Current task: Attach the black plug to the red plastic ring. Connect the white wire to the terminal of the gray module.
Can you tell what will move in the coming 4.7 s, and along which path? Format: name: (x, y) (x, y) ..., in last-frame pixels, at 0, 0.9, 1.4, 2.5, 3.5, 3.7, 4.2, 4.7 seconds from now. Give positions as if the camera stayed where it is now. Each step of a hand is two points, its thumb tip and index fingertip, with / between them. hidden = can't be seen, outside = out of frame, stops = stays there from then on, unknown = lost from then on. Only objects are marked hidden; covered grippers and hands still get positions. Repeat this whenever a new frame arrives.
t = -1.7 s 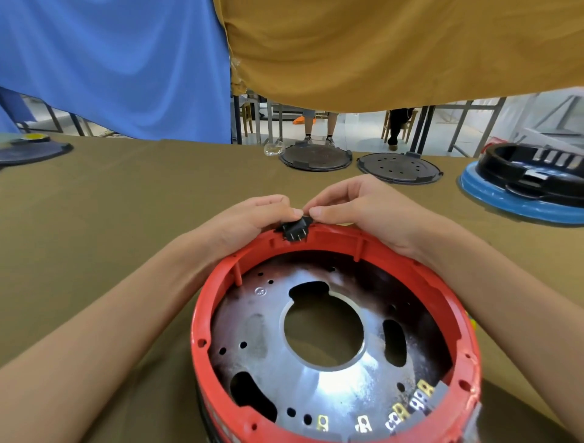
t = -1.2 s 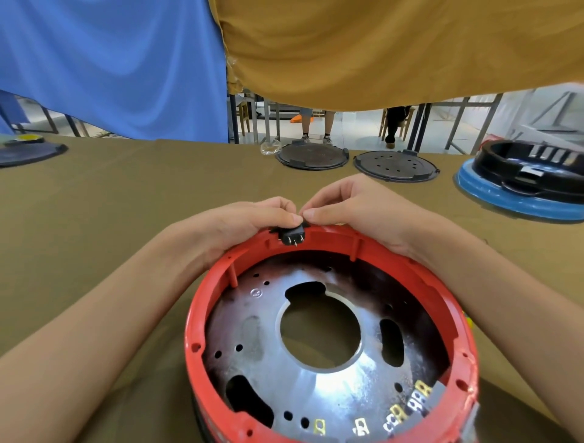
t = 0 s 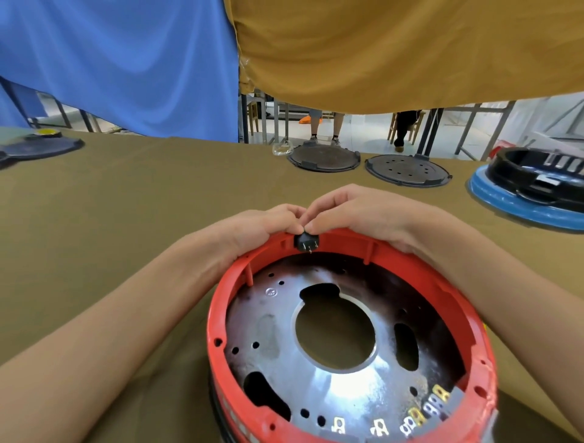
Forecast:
red plastic ring housing with metal plate: (349, 340) (345, 348) (312, 329) (304, 319) (311, 302) stops
black plug socket: (307, 241) (306, 243) (281, 227) (286, 226) (274, 220) (268, 221) stops
white wire with brass terminals: hidden hidden (371, 208) (367, 206) (376, 135) (341, 134) (310, 147) (341, 124)
left hand: (301, 230)/(317, 220) (298, 240)/(311, 233) (261, 246)/(283, 223) (273, 235)/(291, 223) (258, 228)/(277, 219) (262, 228)/(279, 219) (250, 177)/(241, 175) (265, 224)/(283, 203)
right hand: (306, 229)/(297, 231) (304, 234)/(304, 234) (348, 176)/(341, 188) (395, 229)/(388, 232) (401, 151)/(399, 144) (375, 153)/(371, 145) (331, 187)/(324, 184) (373, 161)/(381, 145)

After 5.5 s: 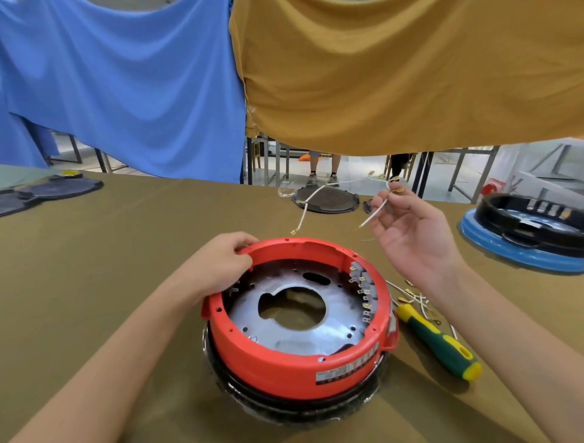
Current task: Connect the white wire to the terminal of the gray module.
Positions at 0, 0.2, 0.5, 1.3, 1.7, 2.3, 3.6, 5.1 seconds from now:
red plastic ring housing with metal plate: (297, 317) (293, 312) (311, 314) (311, 314) (311, 314) (326, 330) (343, 366) (343, 371)
black plug socket: (260, 290) (254, 296) (245, 306) stops
white wire with brass terminals: (356, 180) (344, 187) (328, 198) (322, 217) (287, 271) (391, 335) (391, 362) (382, 369)
left hand: (245, 261)/(265, 250) (230, 259)/(246, 238) (266, 245)/(269, 245) (284, 237)/(287, 231) (288, 238)/(297, 250) (273, 267)/(287, 255) (303, 270)/(314, 267) (299, 269)/(307, 269)
right hand: (385, 197)/(391, 183) (374, 203)/(379, 191) (364, 216)/(366, 204) (353, 238)/(356, 230) (277, 278)/(273, 266) (275, 297)/(267, 299) (269, 318)/(269, 334) (265, 318)/(266, 329)

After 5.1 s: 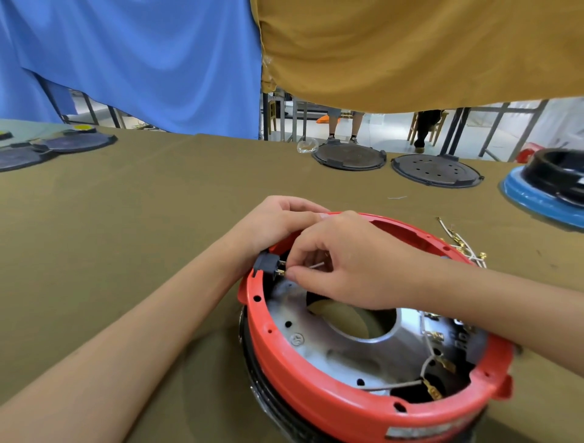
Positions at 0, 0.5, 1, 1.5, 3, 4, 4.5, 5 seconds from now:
red plastic ring housing with metal plate: (370, 329) (367, 328) (318, 318) (334, 318) (348, 312) (355, 316) stops
black plug socket: (266, 263) (267, 263) (222, 283) (250, 330) (300, 362) (310, 365) stops
white wire with brass terminals: (423, 327) (422, 320) (362, 274) (362, 274) (390, 258) (375, 263) (376, 257) (377, 252)
left hand: (324, 221)/(333, 221) (322, 225)/(332, 221) (285, 224)/(303, 220) (299, 222)/(301, 219) (349, 248)/(346, 253) (333, 247)/(330, 255) (334, 242)/(329, 249) (329, 236)/(329, 241)
right hand: (287, 270)/(288, 281) (286, 272)/(289, 279) (379, 234)/(372, 223) (362, 225)/(356, 213) (357, 211)/(347, 209) (391, 275)/(413, 274) (389, 261)/(404, 268) (393, 260)/(406, 268)

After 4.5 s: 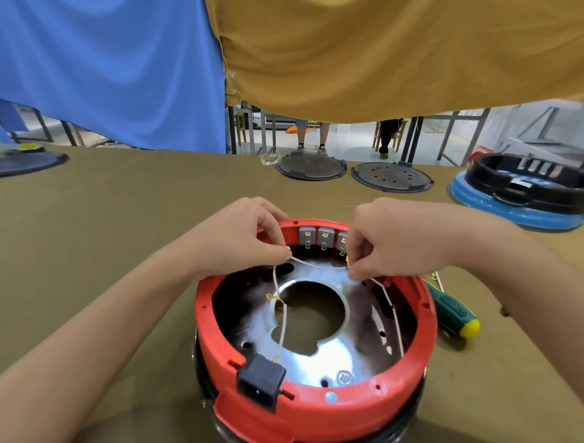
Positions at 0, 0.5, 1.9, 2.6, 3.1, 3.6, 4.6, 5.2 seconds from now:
white wire with brass terminals: (328, 268) (328, 263) (310, 260) (310, 259) (312, 259) stops
left hand: (290, 255)/(286, 263) (285, 249)/(284, 254) (303, 256)/(292, 255) (310, 258)/(298, 261) (315, 258)/(307, 260) (313, 256)/(302, 259) (314, 259)/(291, 257) (310, 253)/(279, 251)
right hand: (342, 270)/(357, 276) (345, 269)/(357, 276) (316, 257)/(328, 261) (314, 261)/(319, 262) (316, 259)/(322, 261) (317, 260)/(322, 261) (317, 256)/(324, 260) (315, 254)/(323, 257)

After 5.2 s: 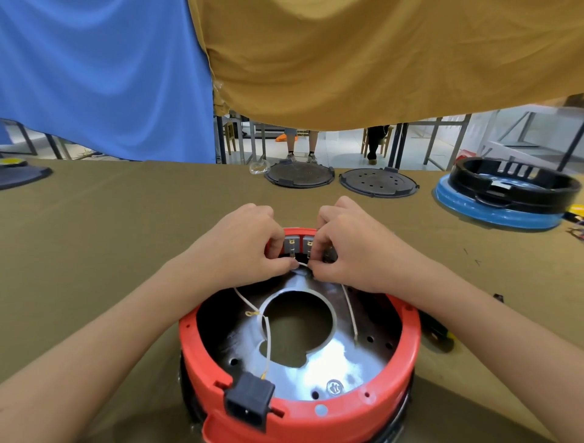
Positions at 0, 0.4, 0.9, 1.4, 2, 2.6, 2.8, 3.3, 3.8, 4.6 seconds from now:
black plug socket: (249, 399) (249, 399) (249, 399) (249, 399) (249, 399) (249, 399) (249, 399) (249, 399) (249, 399) (300, 422)
left hand: (299, 260)/(267, 260) (298, 261)/(285, 225) (301, 259)/(301, 231) (297, 264)/(302, 228) (297, 267)/(296, 265) (299, 267)/(300, 266) (300, 266)/(301, 266) (300, 266)/(302, 261) (308, 261)/(308, 228) (286, 263)/(280, 237)
right hand: (303, 261)/(311, 264) (303, 262)/(310, 264) (305, 261)/(309, 265) (306, 261)/(308, 267) (303, 263)/(311, 259) (303, 269)/(312, 272) (303, 267)/(312, 271) (309, 264)/(315, 262) (302, 263)/(307, 227) (312, 268)/(308, 238)

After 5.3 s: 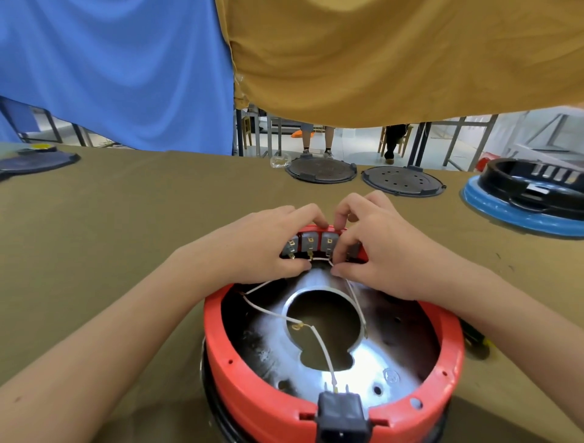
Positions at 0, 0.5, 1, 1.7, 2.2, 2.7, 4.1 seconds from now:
left hand: (313, 264)/(327, 228) (313, 264)/(328, 228) (317, 265)/(322, 260) (318, 266)/(315, 264) (318, 267)/(315, 268) (318, 270)/(317, 269) (320, 268)/(325, 267)

